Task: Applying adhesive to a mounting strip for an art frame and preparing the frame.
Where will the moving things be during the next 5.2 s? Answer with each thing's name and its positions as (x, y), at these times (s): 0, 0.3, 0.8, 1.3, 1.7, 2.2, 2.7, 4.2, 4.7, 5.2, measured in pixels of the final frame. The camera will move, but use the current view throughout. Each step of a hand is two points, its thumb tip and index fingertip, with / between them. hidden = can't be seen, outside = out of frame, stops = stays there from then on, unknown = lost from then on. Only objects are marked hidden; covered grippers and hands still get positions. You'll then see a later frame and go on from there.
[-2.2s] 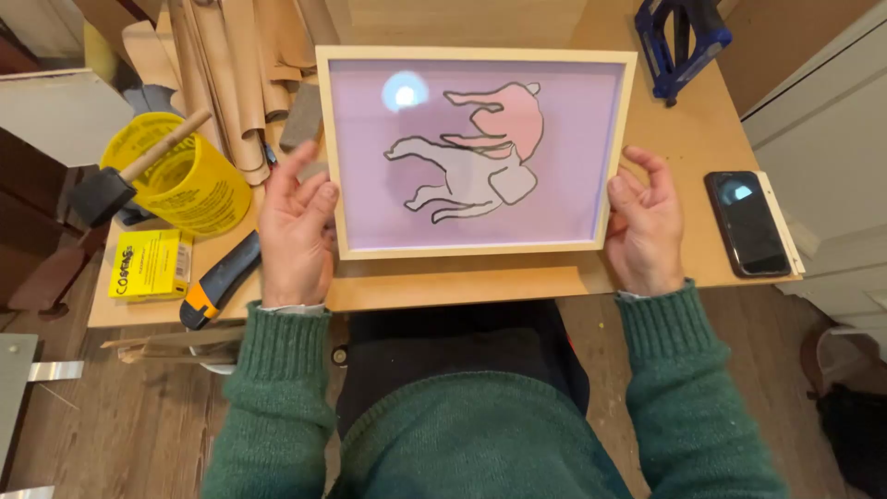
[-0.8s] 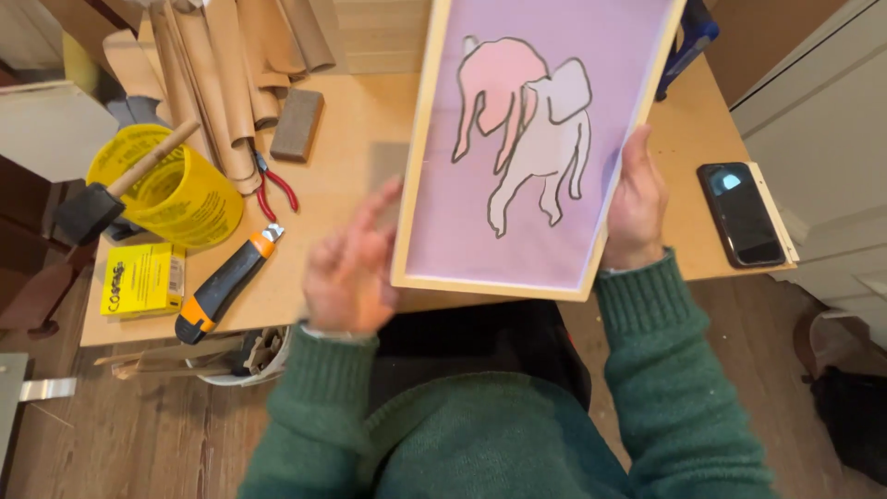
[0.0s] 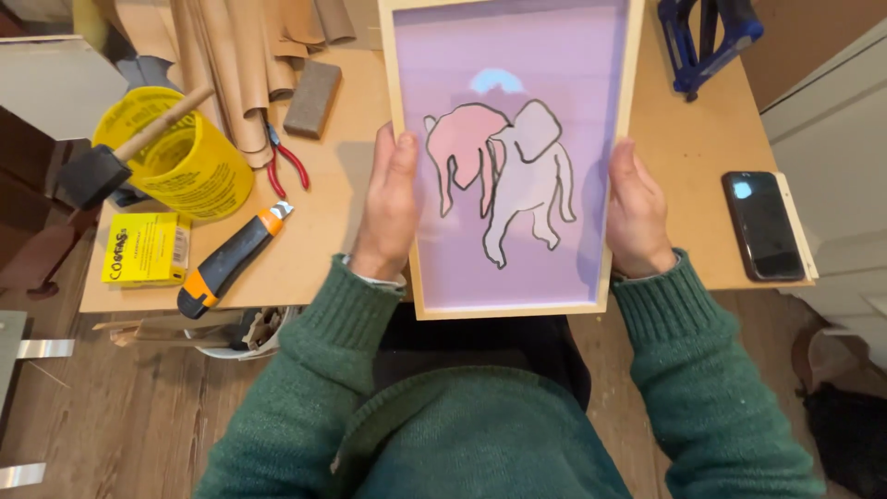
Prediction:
wooden picture frame with purple artwork: (510, 150) (493, 168) (516, 169) (504, 180) (502, 178) (472, 149) (505, 165) (508, 196) (507, 199) (552, 171)
left hand: (399, 134)/(421, 110) (376, 131)/(424, 107) (399, 130)/(441, 107) (395, 135)/(430, 117) (386, 145)/(413, 130) (352, 153)/(387, 137) (367, 140)/(423, 113) (391, 187)/(426, 173) (241, 173)/(360, 164) (328, 233)/(342, 228)
right hand: (631, 134)/(575, 118) (639, 135)/(569, 126) (642, 133)/(572, 122) (633, 137)/(565, 129) (648, 158)/(567, 148) (595, 278)/(573, 261) (533, 315)/(517, 295) (526, 349)/(510, 327) (660, 320)/(641, 324) (742, 250)/(729, 260)

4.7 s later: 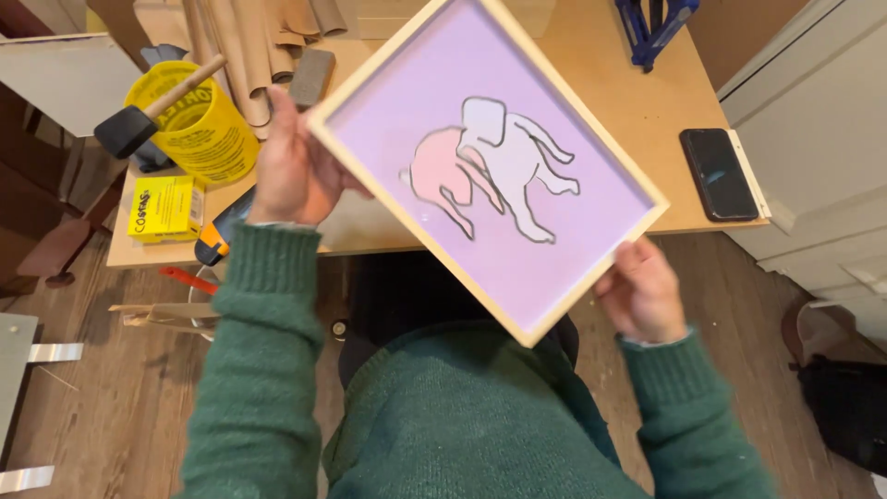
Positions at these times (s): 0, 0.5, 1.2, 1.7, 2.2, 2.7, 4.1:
wooden picture frame with purple artwork: (492, 164) (529, 130) (478, 139) (482, 104) stops
clear acrylic strip: hidden (458, 214) (458, 214) hidden hidden hidden (463, 287)
left hand: (273, 90)/(366, 96) (340, 150)/(351, 151) (376, 152)/(367, 118) (385, 114)/(372, 88) (389, 117)/(369, 93) (391, 130)/(370, 103) (332, 310)/(344, 307)
right hand: (626, 248)/(611, 256) (682, 165)/(675, 180) (593, 178)/(588, 154) (560, 166)/(579, 119) (553, 158)/(575, 117) (558, 155)/(574, 121) (587, 298)/(577, 290)

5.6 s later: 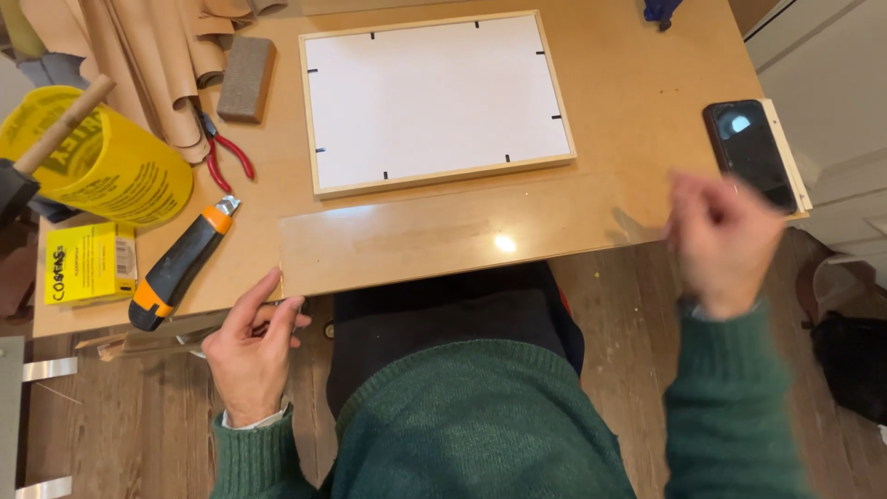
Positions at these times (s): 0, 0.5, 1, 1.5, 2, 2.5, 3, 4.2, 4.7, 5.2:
blue framing point driver: (661, 11) outside (557, 152) (456, 333) (466, 329) stops
left hand: (294, 301)/(276, 270) (286, 305)/(265, 273) (272, 305)/(252, 271) (282, 320)/(276, 303) (287, 2)/outside outside outside outside outside outside
right hand: (681, 188)/(674, 180) outside unknown

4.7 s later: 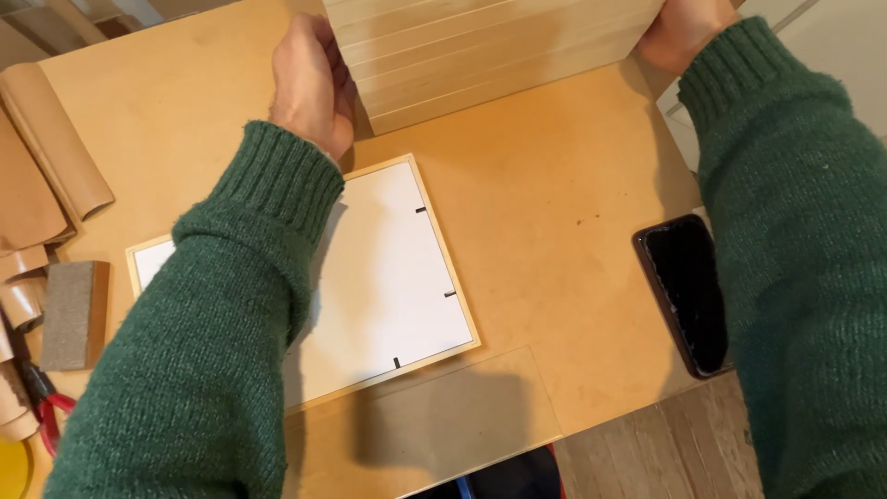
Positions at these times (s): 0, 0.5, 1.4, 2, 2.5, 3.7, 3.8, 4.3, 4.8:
stack of wooden frames: (488, 53) (498, 51) (505, 22) stops
left hand: (312, 23)/(349, 24) (296, 19)/(342, 22) outside outside outside outside outside outside outside

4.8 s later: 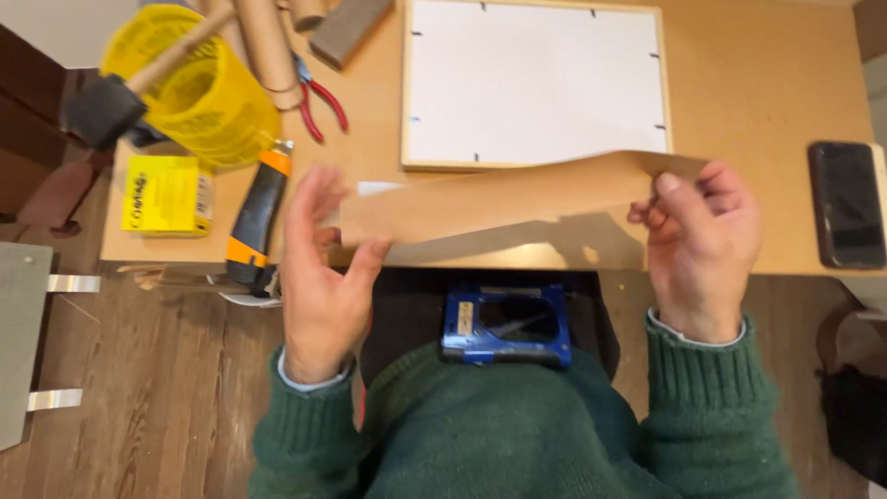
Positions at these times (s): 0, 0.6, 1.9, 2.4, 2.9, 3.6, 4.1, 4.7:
brown paper tape strip: (506, 198) (528, 236) (509, 223) stops
black foam brush with wooden handle: (141, 83) (141, 83) (141, 83) hidden hidden (205, 109) (364, 123) (545, 138)
yellow plastic cup: (194, 87) (194, 87) (194, 87) (194, 87) (194, 87) (201, 114) (183, 105) (183, 99)
left hand: (381, 232)/(311, 166) (388, 243)/(408, 240) (265, 251)/(283, 240) (264, 244)/(236, 213) (170, 163)/(94, 115) (205, 190)/(193, 162) (194, 170)/(138, 130) (182, 137)/(156, 125)
right hand: (669, 180)/(678, 177) (683, 245)/(671, 247) (677, 198)/(665, 189) unknown

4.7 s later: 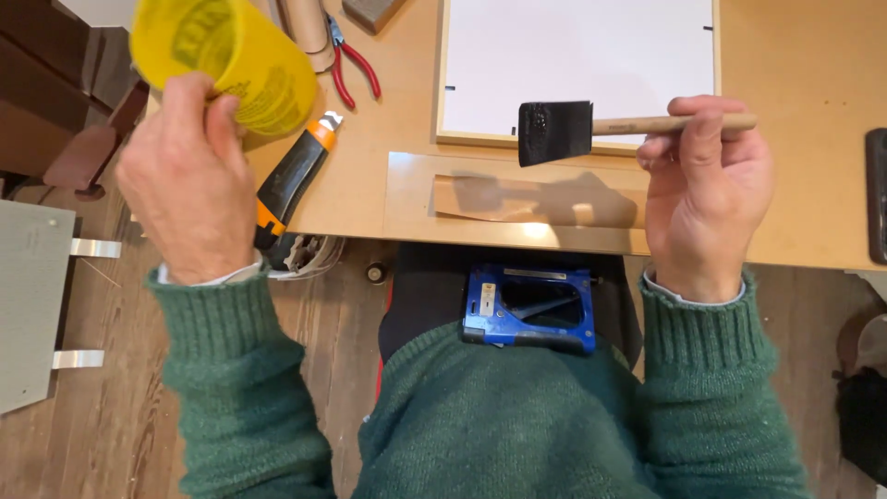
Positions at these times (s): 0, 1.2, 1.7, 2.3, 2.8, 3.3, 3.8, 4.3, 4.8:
orange and black utility knife: (291, 177) (315, 178) (415, 210) (420, 212) (415, 212) (417, 215) (411, 213) (405, 219) (459, 214)
black foam brush with wooden handle: (610, 128) (614, 176) (530, 196) (757, 198) (683, 208) (565, 193) (812, 188) (742, 232) outside
left hand: (227, 101)/(202, 86) (312, 219)/(284, 174) (399, 244)/(402, 190) (403, 245)/(405, 193) (399, 243)/(400, 195) (398, 243)/(399, 196) (391, 243)/(392, 196) (387, 244)/(388, 200) (446, 260)/(445, 209)
right hand: (712, 118)/(683, 122) (691, 164)/(675, 166) (569, 180)/(571, 180) (827, 199)/(808, 199) (740, 205)/(723, 201) (631, 189)/(612, 183) (866, 192)/(850, 188) (808, 239)/(788, 235) outside

